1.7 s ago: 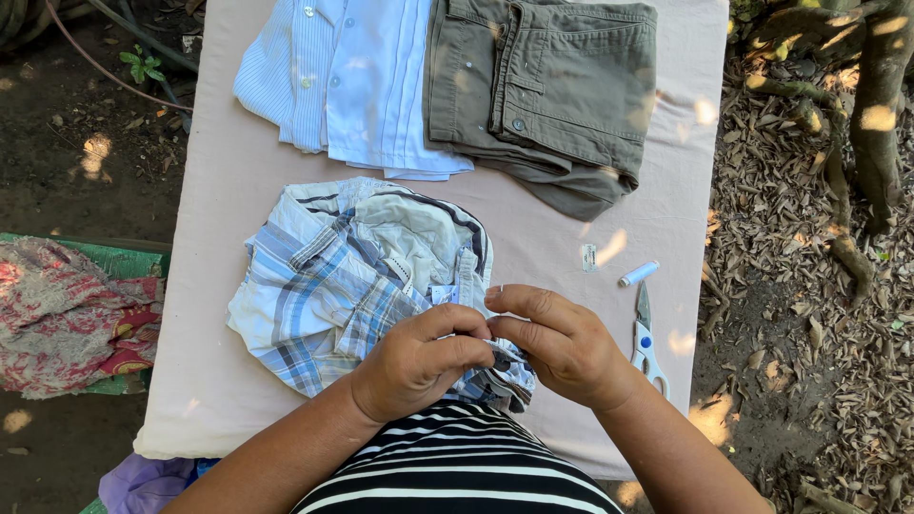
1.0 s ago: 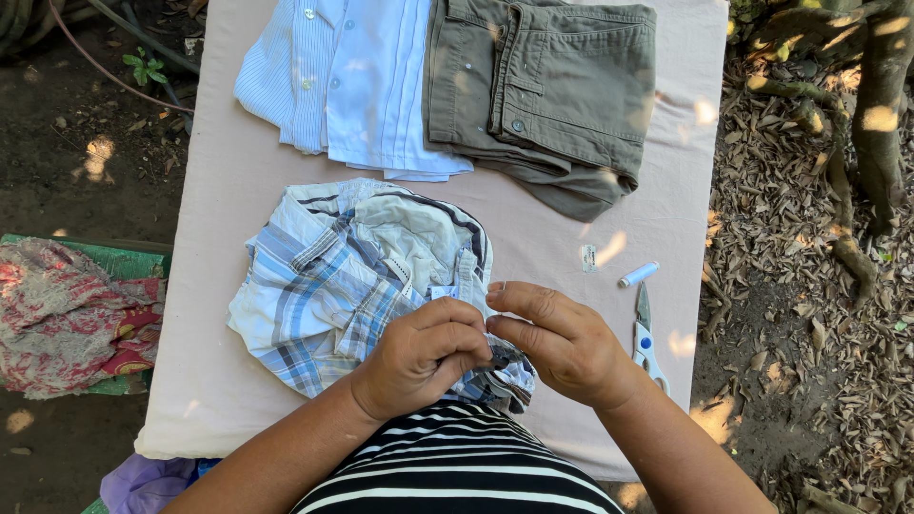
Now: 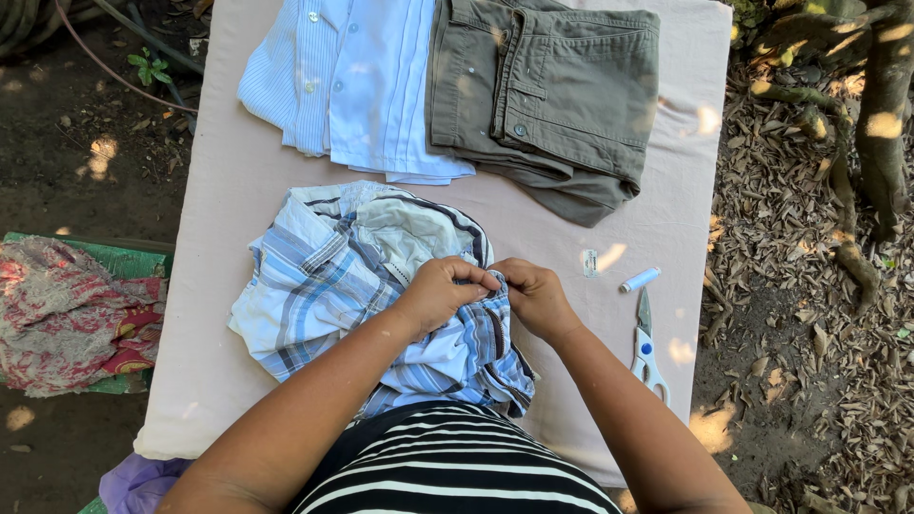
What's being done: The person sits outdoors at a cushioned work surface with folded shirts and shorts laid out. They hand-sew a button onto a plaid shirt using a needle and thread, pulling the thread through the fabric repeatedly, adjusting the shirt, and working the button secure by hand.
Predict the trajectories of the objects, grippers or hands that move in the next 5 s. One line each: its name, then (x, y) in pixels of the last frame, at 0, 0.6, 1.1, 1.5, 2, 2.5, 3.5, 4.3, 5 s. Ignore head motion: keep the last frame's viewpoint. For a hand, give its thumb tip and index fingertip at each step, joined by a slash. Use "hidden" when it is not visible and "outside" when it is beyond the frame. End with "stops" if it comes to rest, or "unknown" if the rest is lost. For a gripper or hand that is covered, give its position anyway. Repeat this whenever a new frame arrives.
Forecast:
blue and white plaid shorts: (374, 290) (374, 290) (375, 289) (376, 288) (381, 279) (381, 276) (386, 274) (380, 278) (378, 279)
sewing needle with white thread: hidden hidden hidden (500, 279) (504, 252) (491, 227) (821, 267) (637, 254) (657, 257)
left hand: (484, 296)/(494, 289) (489, 301)/(496, 286) (486, 296)/(493, 277) (490, 290)/(496, 272) (482, 251)/(484, 226) (476, 234)/(479, 202) (474, 239)/(457, 195) (446, 274)/(448, 272) (448, 285)/(448, 283)
right hand: (495, 290)/(486, 281) (495, 290)/(484, 281) (498, 280)/(485, 268) (507, 279)/(502, 283) (510, 259)/(513, 243) (496, 243)/(498, 221) (842, 282)/(807, 286) (642, 264)/(633, 246) (661, 267)/(658, 253)

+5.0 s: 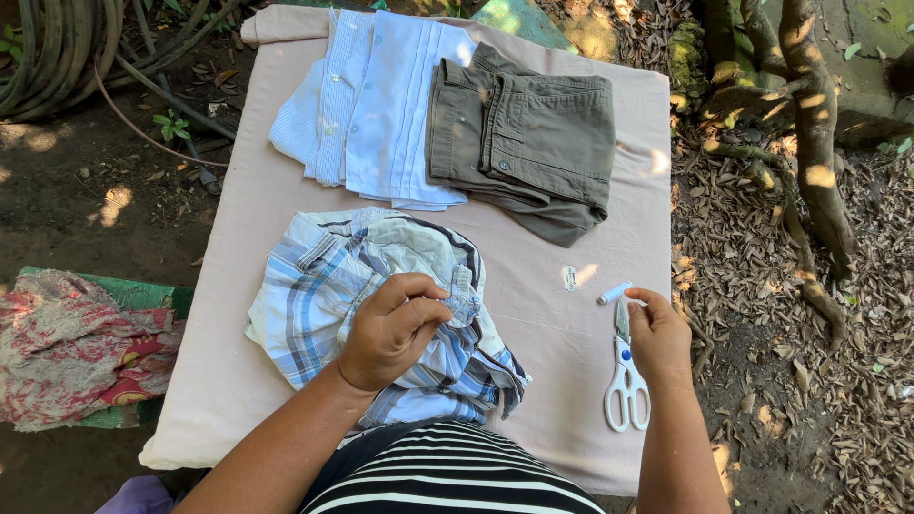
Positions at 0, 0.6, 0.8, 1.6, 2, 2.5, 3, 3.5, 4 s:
sewing needle with white thread: (627, 298) (640, 295) (649, 294) (784, 224) (828, 220) (870, 207) (504, 268) (486, 269) (472, 273)
left hand: (443, 315)/(443, 310) (441, 319)/(441, 315) (439, 313)/(439, 310) (429, 265)/(442, 265) (455, 278)/(460, 248) (452, 272)/(463, 253) (465, 286)/(474, 264) (457, 282)/(463, 258) (460, 279)/(465, 252)
right hand: (632, 307)/(628, 295) (647, 301)/(642, 294) (654, 300)/(651, 291) (792, 231)/(787, 220) (840, 237)/(831, 230) (885, 215)/(884, 200) (512, 276)/(502, 258) (494, 272)/(492, 270) (482, 274)/(483, 274)

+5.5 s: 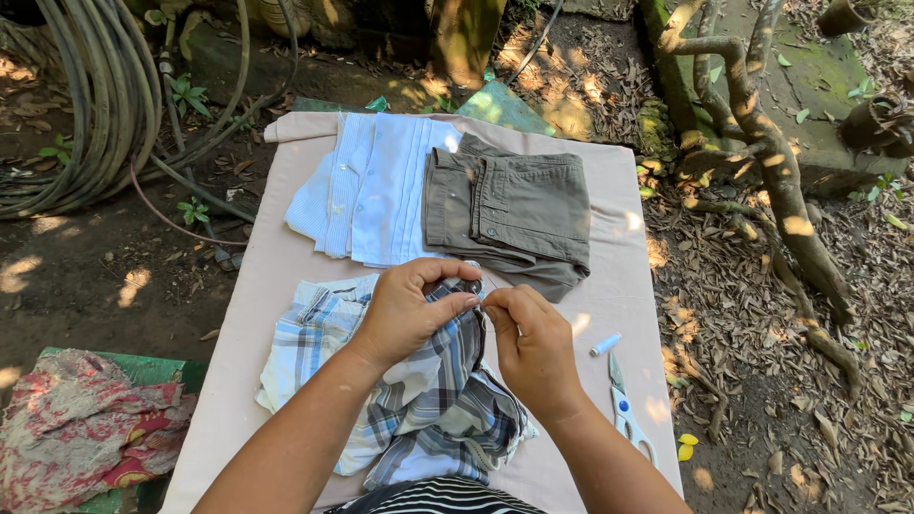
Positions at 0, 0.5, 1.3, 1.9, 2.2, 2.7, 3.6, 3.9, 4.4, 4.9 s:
sewing needle with white thread: (480, 304) (482, 307) (481, 322) (478, 321) (476, 320) (469, 311) (472, 328) (472, 334) (466, 327) (460, 321)
left hand: (472, 302)/(474, 278) (463, 310)/(467, 285) (464, 318)/(469, 291) (466, 320)/(471, 294) (467, 323)/(472, 298) (469, 324)/(472, 303) (465, 325)/(471, 303) (465, 326)/(471, 304) (461, 327)/(466, 304) (443, 316)/(448, 297)
right hand: (491, 305)/(490, 302) (508, 324)/(491, 308) (507, 326)/(493, 323) (503, 327)/(488, 322) (499, 330)/(484, 323) (494, 347)/(473, 312) (497, 335)/(487, 301) (487, 348)/(473, 338) (502, 351)/(492, 315) (510, 361)/(524, 304)

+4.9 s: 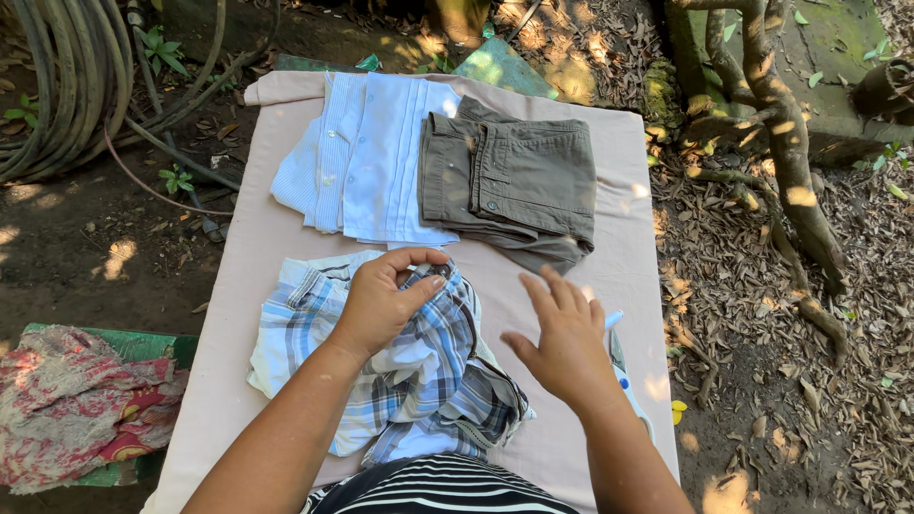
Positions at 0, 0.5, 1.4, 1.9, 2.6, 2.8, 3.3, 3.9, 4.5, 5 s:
sewing needle with white thread: (458, 290) (453, 285) (470, 265) (482, 282) (522, 269) (525, 262) (461, 280) (456, 275) (461, 264) hidden
left hand: (440, 284)/(446, 264) (437, 269)/(444, 253) (429, 257)/(434, 230) (439, 239)/(436, 231) (415, 268)/(434, 241) (425, 283)/(436, 244) (444, 286)/(446, 251) (445, 285)/(448, 253) (448, 288)/(457, 256) (449, 291)/(457, 257)
right hand: (509, 333)/(527, 274) (466, 295)/(449, 280) (490, 272)/(485, 269) (497, 287)/(489, 287) (526, 277)/(519, 280) (527, 270)/(523, 273) (483, 292)/(472, 284) (472, 291)/(460, 277) (469, 281)/(474, 279) (474, 294)/(471, 278)

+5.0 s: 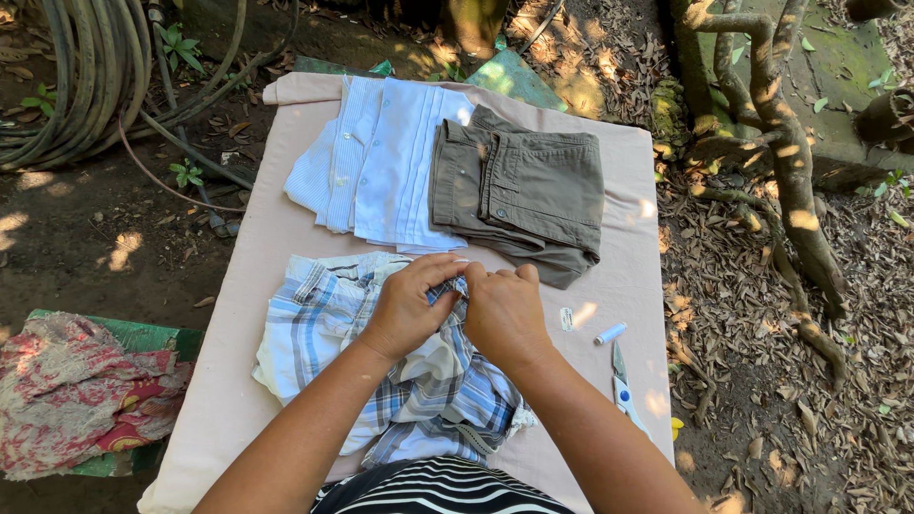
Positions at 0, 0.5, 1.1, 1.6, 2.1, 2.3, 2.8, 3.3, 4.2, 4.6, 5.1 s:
sewing needle with white thread: hidden hidden (467, 291) hidden hidden hidden (471, 286) (464, 268) (506, 251) (556, 251) (471, 279)
left hand: (453, 296)/(463, 262) (457, 299)/(463, 269) (458, 292)/(463, 261) (460, 292)/(467, 264) (460, 293)/(463, 252) (459, 284)/(444, 260) (453, 283)/(451, 273) (454, 289)/(455, 279) (467, 308)/(473, 297) (461, 308)/(471, 294) (460, 302)/(469, 288)
right hand: (478, 299)/(475, 284) (473, 298)/(472, 288) (479, 295)/(483, 298) (485, 302)/(483, 296) (471, 288)/(476, 286) (475, 283)/(477, 286) (474, 301)/(477, 306) (489, 295)/(491, 301) (514, 246)/(515, 249) (574, 245)/(564, 245) (488, 304)/(469, 275)

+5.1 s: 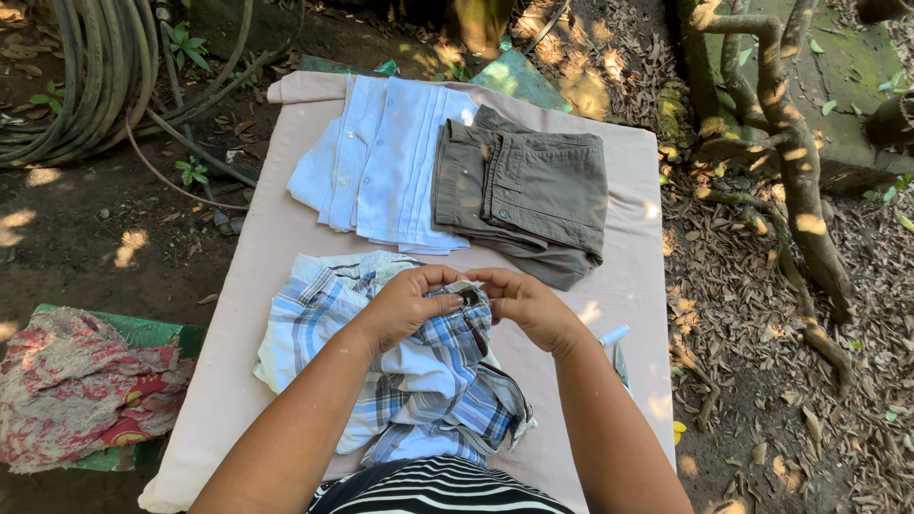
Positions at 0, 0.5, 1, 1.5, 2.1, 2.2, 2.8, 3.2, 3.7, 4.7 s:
blue and white plaid shorts: (397, 357) (398, 358) (398, 356) (397, 356) (410, 347) (412, 344) (377, 338) (360, 342) (367, 344) (358, 348)
sewing needle with white thread: (473, 280) (494, 291) (492, 295) hidden hidden hidden hidden hidden hidden hidden
left hand: (460, 303)/(470, 289) (461, 301)/(472, 284) (461, 297)/(475, 285) (468, 300)/(481, 266) (423, 301)/(404, 286) (412, 297)/(393, 280) (323, 298)/(304, 274) (438, 350)/(428, 308) (433, 370)/(421, 322) (424, 381)/(416, 334)
right hand: (489, 306)/(470, 276) (500, 285)/(498, 290) (497, 293)/(496, 297) (502, 269)/(486, 268) (536, 258)/(528, 257) (541, 250)/(530, 251) (469, 267)/(466, 276) (452, 296)/(451, 305) (459, 315)/(450, 321) (449, 322)/(452, 317)

